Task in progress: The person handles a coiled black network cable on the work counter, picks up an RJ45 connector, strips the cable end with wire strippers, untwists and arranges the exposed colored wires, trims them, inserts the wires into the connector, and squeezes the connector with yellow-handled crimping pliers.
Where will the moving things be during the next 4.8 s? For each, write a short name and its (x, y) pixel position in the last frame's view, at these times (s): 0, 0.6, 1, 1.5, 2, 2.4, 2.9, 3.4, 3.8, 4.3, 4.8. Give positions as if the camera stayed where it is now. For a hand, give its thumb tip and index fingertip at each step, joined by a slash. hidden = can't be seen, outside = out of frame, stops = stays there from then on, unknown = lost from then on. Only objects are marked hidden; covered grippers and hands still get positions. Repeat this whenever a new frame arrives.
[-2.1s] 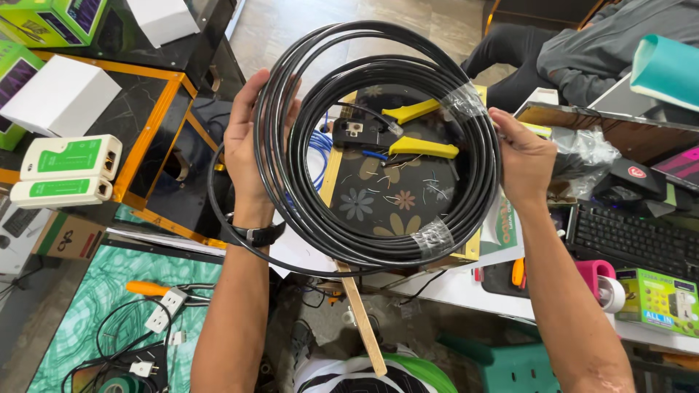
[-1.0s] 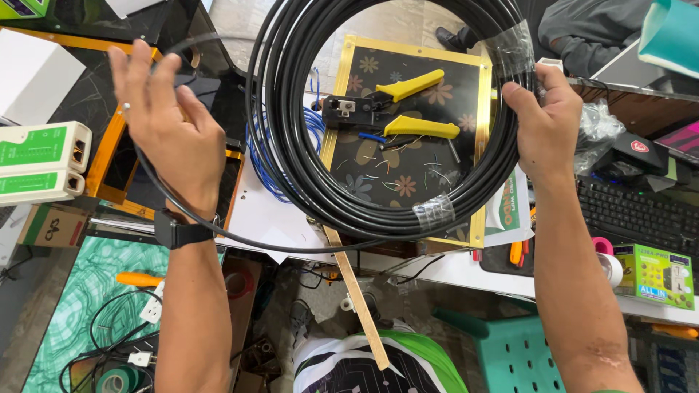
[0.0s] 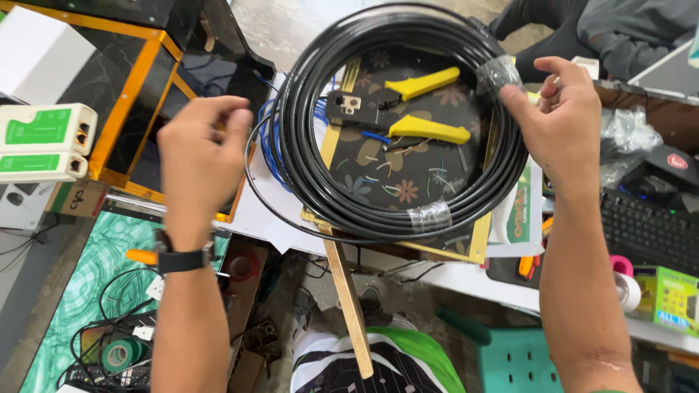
coiled black network cable: (399, 122) (397, 115) (400, 115) (400, 112) (409, 86) (421, 111) (409, 101) (408, 100) (412, 101) (418, 124) (413, 128)
left hand: (241, 113)/(240, 103) (328, 82)/(333, 49) (329, 87)/(310, 29) (318, 33)/(321, 24) (290, 10)/(301, 12) (297, 13)/(314, 22) outside outside (289, 30)/outside (407, 216)/(421, 174) (420, 228)/(424, 210)
right hand: (503, 94)/(533, 64) (498, 57)/(503, 57) (581, 40)/(575, 45) (517, 61)/(521, 61) (599, 32)/(576, 29) (607, 49)/(569, 56) (545, 72)/(554, 46) (566, 65)/(564, 50) (579, 69)/(576, 68) (560, 82)/(560, 88) (568, 129)/(534, 129)

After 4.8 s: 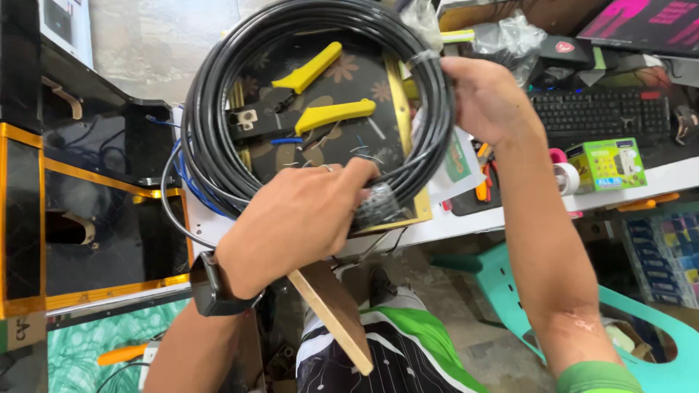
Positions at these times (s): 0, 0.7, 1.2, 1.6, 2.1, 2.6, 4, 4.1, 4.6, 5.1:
coiled black network cable: (319, 111) (327, 121) (329, 127) (355, 78) (214, 29) outside outside outside outside outside
left hand: (361, 199)/(358, 182) (370, 176)/(371, 160) (391, 252)/(373, 198) (316, 152)/(292, 97) (99, 42)/(59, 1) outside outside outside outside (534, 354)/(552, 327)
right hand: (449, 59)/(423, 70) (455, 87)/(426, 100) (449, 74)/(424, 83) (476, 33)/(450, 44) (429, 65)/(418, 65) (290, 159)/(281, 158) outside outside outside outside

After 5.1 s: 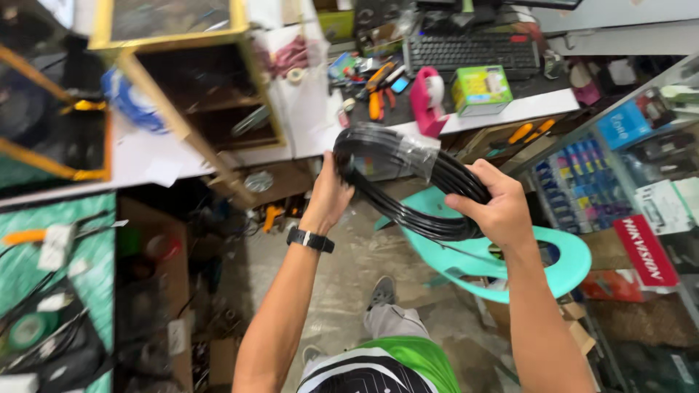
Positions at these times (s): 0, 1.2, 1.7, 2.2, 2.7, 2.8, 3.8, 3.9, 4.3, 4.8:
coiled black network cable: (413, 181) (416, 58) (426, 61) (428, 65) (408, 55) (404, 55) (398, 48) (402, 46) outside outside
left hand: (331, 131)/(360, 127) (394, 45)/(402, 51) (407, 57)/(414, 62) (431, 56)/(415, 50) (414, 37)/(403, 33) (422, 48)/(398, 38) (413, 20)/(407, 22) (419, 16)/(412, 19) outside outside
right hand: (444, 199)/(451, 178) (449, 28)/(439, 40) (442, 40)/(444, 37) (444, 32)/(437, 18) outside (407, 1)/outside (409, 92)/(412, 74) (404, 118)/(410, 82) (406, 46)/(403, 13) outside

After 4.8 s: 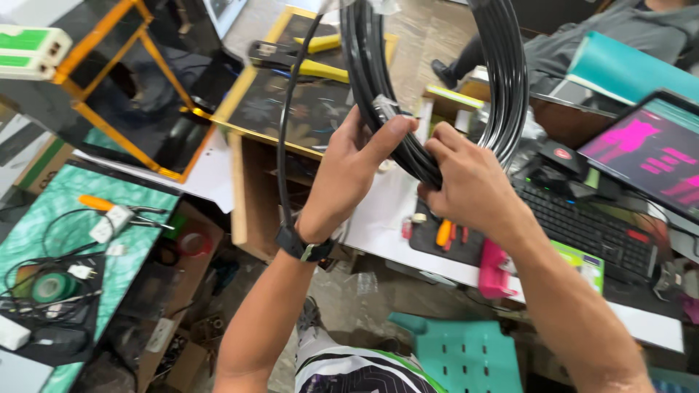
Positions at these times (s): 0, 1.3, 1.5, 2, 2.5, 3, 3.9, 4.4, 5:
coiled black network cable: (435, 82) (301, 72) (265, 49) (240, 31) (243, 36) (249, 38) (297, 57) (312, 59) (308, 51)
yellow-handled crimping pliers: (300, 59) (300, 59) (300, 59) (300, 59) (321, 3) (327, 18) (301, 49) (272, 70) (274, 69)
left hand: (398, 126)/(398, 117) (258, 196)/(267, 192) (240, 168)/(244, 160) (231, 78)/(250, 67) (252, 89)/(264, 74) (268, 63)/(277, 40) (282, 62)/(283, 49) (269, 72)/(268, 62) (269, 65)/(269, 65)
right hand: (422, 189)/(426, 157) (315, 94)/(299, 81) (334, 82)/(313, 50) (317, 83)/(303, 25) (329, 42)/outside (340, 55)/(316, 11) (309, 109)/(295, 34) (295, 116)/(277, 29) (293, 115)/(280, 31)

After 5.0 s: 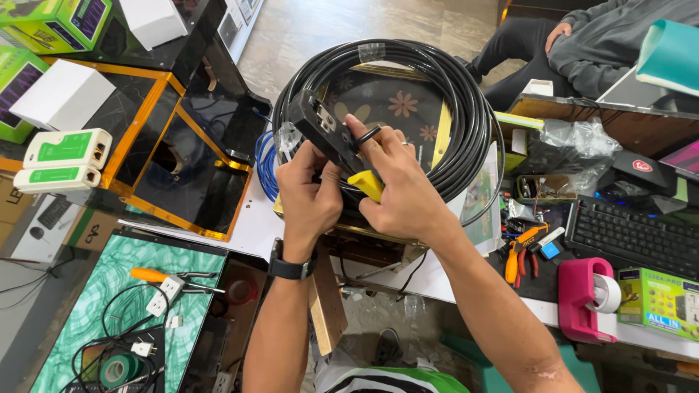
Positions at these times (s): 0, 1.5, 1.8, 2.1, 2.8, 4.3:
coiled black network cable: (384, 129) (325, 124) (316, 126) (308, 124) (300, 120) (315, 133)
yellow-handled crimping pliers: (341, 147) (312, 158) (301, 161) (273, 180) (271, 193) (392, 155)
left hand: (341, 152)/(340, 150) (299, 166)/(301, 159) (293, 176)/(282, 166) (268, 191)/(265, 176) (266, 189)/(258, 185) (307, 175)/(315, 164)
right hand: (370, 200)/(353, 114) (339, 192)/(325, 136) (334, 197)/(321, 144) (320, 182)/(289, 131) (302, 171)/(279, 143) (382, 165)/(417, 133)

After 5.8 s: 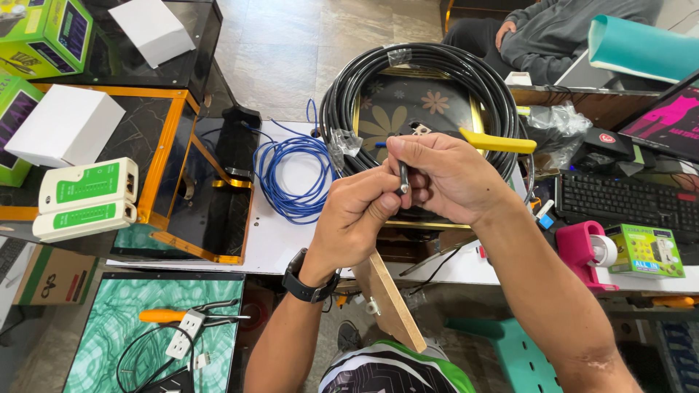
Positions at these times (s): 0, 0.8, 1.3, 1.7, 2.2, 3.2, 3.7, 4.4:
coiled black network cable: (418, 129) (420, 124) (423, 126) (425, 125) (426, 125) (417, 125) (416, 124) (435, 118)
left hand: (402, 193)/(403, 196) (407, 140)/(411, 141) (421, 159)/(425, 154) (406, 158)/(419, 152) (432, 164)/(420, 141) (420, 165)/(406, 151) (384, 160)/(397, 163) (411, 142)/(405, 157)
right hand: (401, 139)/(401, 172) (411, 147)/(431, 143) (451, 129)/(433, 137) (447, 138)/(414, 134) (433, 102)/(421, 131) (426, 110)/(415, 138) (407, 162)/(371, 150) (412, 110)/(414, 127)

